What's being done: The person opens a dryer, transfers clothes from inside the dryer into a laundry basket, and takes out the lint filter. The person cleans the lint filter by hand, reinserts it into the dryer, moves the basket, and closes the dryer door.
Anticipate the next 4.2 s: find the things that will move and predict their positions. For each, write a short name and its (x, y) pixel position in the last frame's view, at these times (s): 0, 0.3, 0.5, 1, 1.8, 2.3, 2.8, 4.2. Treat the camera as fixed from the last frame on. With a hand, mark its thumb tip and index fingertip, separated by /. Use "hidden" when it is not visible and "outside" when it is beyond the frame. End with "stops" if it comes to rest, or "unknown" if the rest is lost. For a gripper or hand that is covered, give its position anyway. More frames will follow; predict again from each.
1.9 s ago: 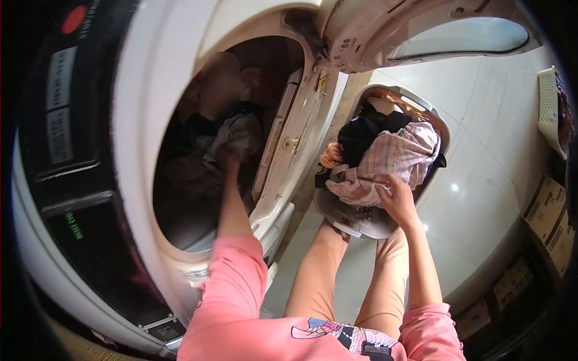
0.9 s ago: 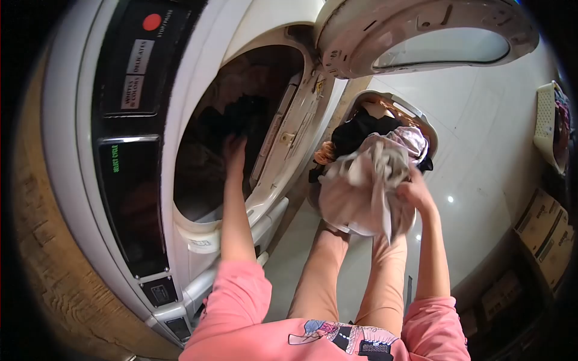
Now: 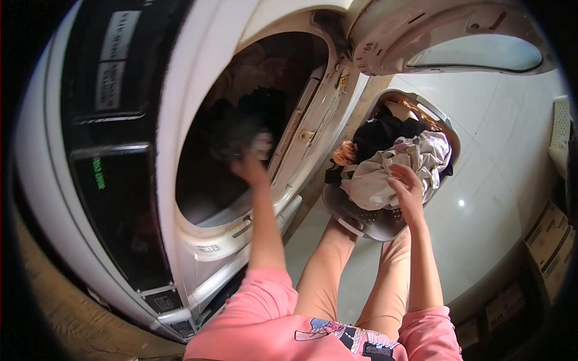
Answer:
gray-green garment: (240, 140) (406, 200) (416, 207) (405, 173) (405, 173) (405, 173) hidden hidden
blue jeans: (257, 106) (257, 106) (257, 106) (255, 110) (305, 230) (297, 240) (384, 245) (393, 166)
pale pink garment: (248, 74) (248, 74) (248, 74) (248, 74) (248, 74) (248, 74) (248, 74) (317, 128)
left hand: (242, 140)/(241, 140) (378, 228)/(383, 219) (345, 203)/(347, 193) (267, 126)/(261, 122) (332, 284)/(347, 275) (272, 211)/(282, 199) (350, 319)/(356, 297) (295, 108)/(278, 103)
right hand: (392, 181)/(395, 164) (422, 188)/(410, 174) (419, 207)/(416, 193) (423, 192)/(440, 180) (296, 238)/(297, 224) (364, 313)/(353, 299) (381, 271)/(375, 247) (393, 197)/(404, 171)

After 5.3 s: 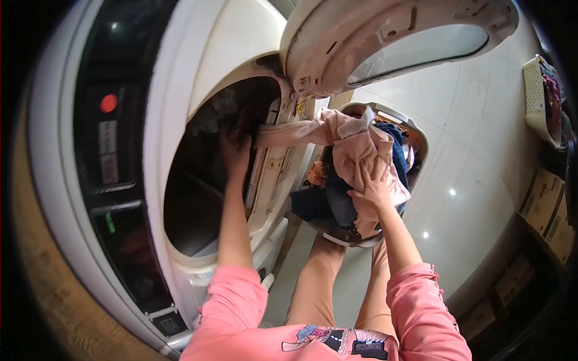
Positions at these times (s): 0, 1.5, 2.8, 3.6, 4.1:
pale pink garment: (357, 153) (338, 125) stops
bunch of brown and maroon clothes: (242, 122) (370, 166) (361, 160) stops
bunch of white and mauve clothes: (215, 110) (215, 110) (225, 128) (240, 126) (327, 216)
left hand: (249, 136)/(232, 123) (299, 180)/(293, 169) (233, 120)/(226, 123) (233, 135)/(239, 132) (323, 299)/(334, 268)
right hand: (353, 192)/(366, 158) (364, 183)/(379, 154) (352, 181)/(361, 153) (350, 186)/(361, 155) (350, 251)/(339, 236)

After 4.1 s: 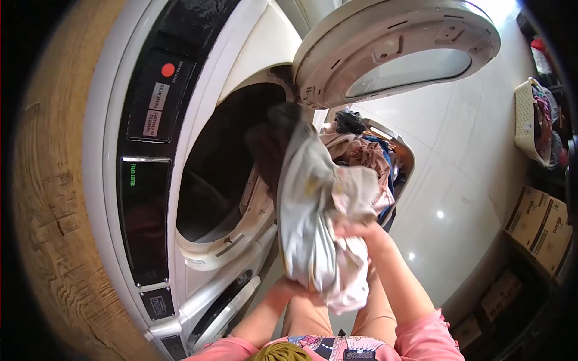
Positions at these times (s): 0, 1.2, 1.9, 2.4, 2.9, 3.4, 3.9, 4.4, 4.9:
dark gray garment: (350, 122) (346, 119) (371, 162) (388, 165) (384, 162) stops
bunch of white and mauve clothes: (318, 212) (329, 178) (329, 178) (325, 175) (333, 178) (345, 186) stops
small gray cloth: hidden hidden (266, 157) (378, 200) stops
mesh lint filter: (262, 156) (262, 156) (262, 156) (262, 156) (262, 156) (266, 139) (283, 238) (330, 344) outside
left hand: (311, 287)/(323, 259) (190, 169)/(184, 168) (263, 179)/(257, 171) (342, 177)/(319, 165) (331, 168)/(323, 163) (262, 156)/(255, 163) (328, 250)/(318, 257) outside outside
right hand: (339, 235)/(329, 223) (343, 133)/(347, 113) (380, 179)/(383, 159) (354, 194)/(358, 164) (363, 188)/(361, 157) (387, 228)/(398, 192) (421, 247)/(428, 216) (425, 348)/(415, 333) outside

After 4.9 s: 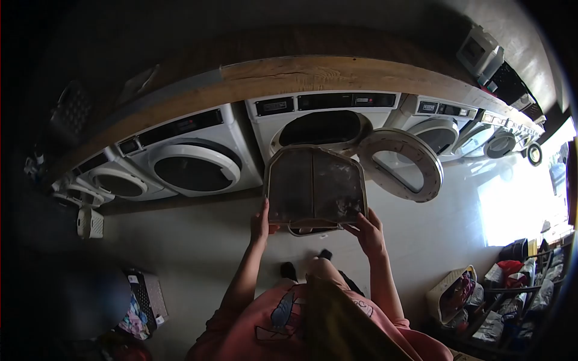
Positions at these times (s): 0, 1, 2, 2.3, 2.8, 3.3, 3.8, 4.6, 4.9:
mesh lint filter: (314, 190) (369, 225) (413, 232) (437, 243) (428, 275) (396, 344) outside outside outside
clump of gray lint: hidden hidden (438, 225) (458, 221) (402, 263) (430, 329) outside outside outside
left hand: (266, 200)/(270, 218) (323, 261)/(327, 272) (362, 250)/(363, 260) (393, 242)/(389, 256) (389, 249)/(379, 265) (380, 307)/(361, 314) outside outside outside
right hand: (361, 214)/(357, 206) (378, 203)/(381, 184) (438, 227)/(436, 225) (459, 227)/(459, 222) (400, 272)/(402, 266) (423, 336)/(427, 333) outside outside outside

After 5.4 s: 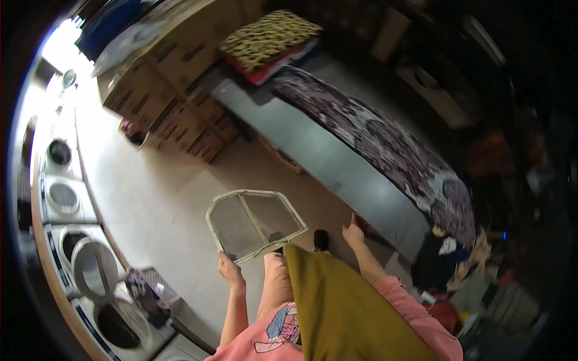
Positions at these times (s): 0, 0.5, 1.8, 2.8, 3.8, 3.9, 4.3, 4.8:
brown laundry basket: (152, 296) (152, 296) (152, 296) (152, 296) (152, 296) (151, 296) (149, 295) (123, 281)
mesh lint filter: (255, 224) (215, 269) (115, 315) (132, 320) (134, 317) (134, 317) (134, 317) hidden
left hand: (218, 250)/(232, 257) (210, 313)/(226, 313) (190, 317)/(194, 317) (149, 319)/(152, 318) (165, 322)/(174, 325) (166, 320)/(174, 323) (163, 322)/(171, 322) (131, 319)/(137, 319)
right hand: (342, 225)/(355, 212) (235, 262)/(207, 254) (105, 319)/(106, 323) (123, 322)/(121, 322) (127, 284)/(121, 280) (132, 278)/(128, 270) (128, 267)/(127, 264) (111, 249)/(112, 243)

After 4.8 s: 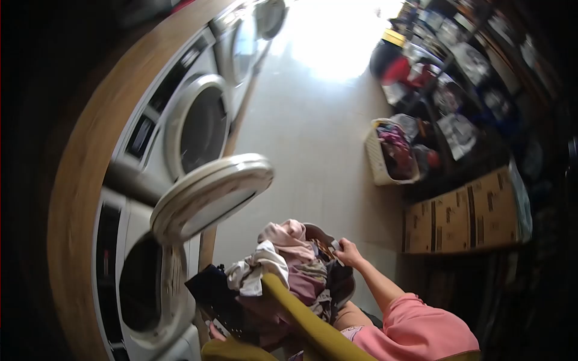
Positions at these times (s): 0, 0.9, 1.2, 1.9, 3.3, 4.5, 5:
brown laundry basket: (282, 289) (405, 176) (416, 142) (395, 155) (406, 141) stops
small gray cloth: (313, 271) (313, 271) (313, 271) (313, 271) (332, 188) hidden hidden
left hand: (210, 322)/(216, 324) (370, 131)/(365, 134) (402, 93)/(395, 98) (428, 161)/(423, 159) (338, 170)/(338, 170) (463, 140)/(462, 133) (496, 279)/(474, 282)
right hand: (334, 252)/(339, 245) (440, 217)/(442, 221) (442, 187)/(439, 190) (417, 185)/(417, 188) (395, 143)/(400, 132) (417, 143)/(415, 143) (372, 163)/(367, 161)

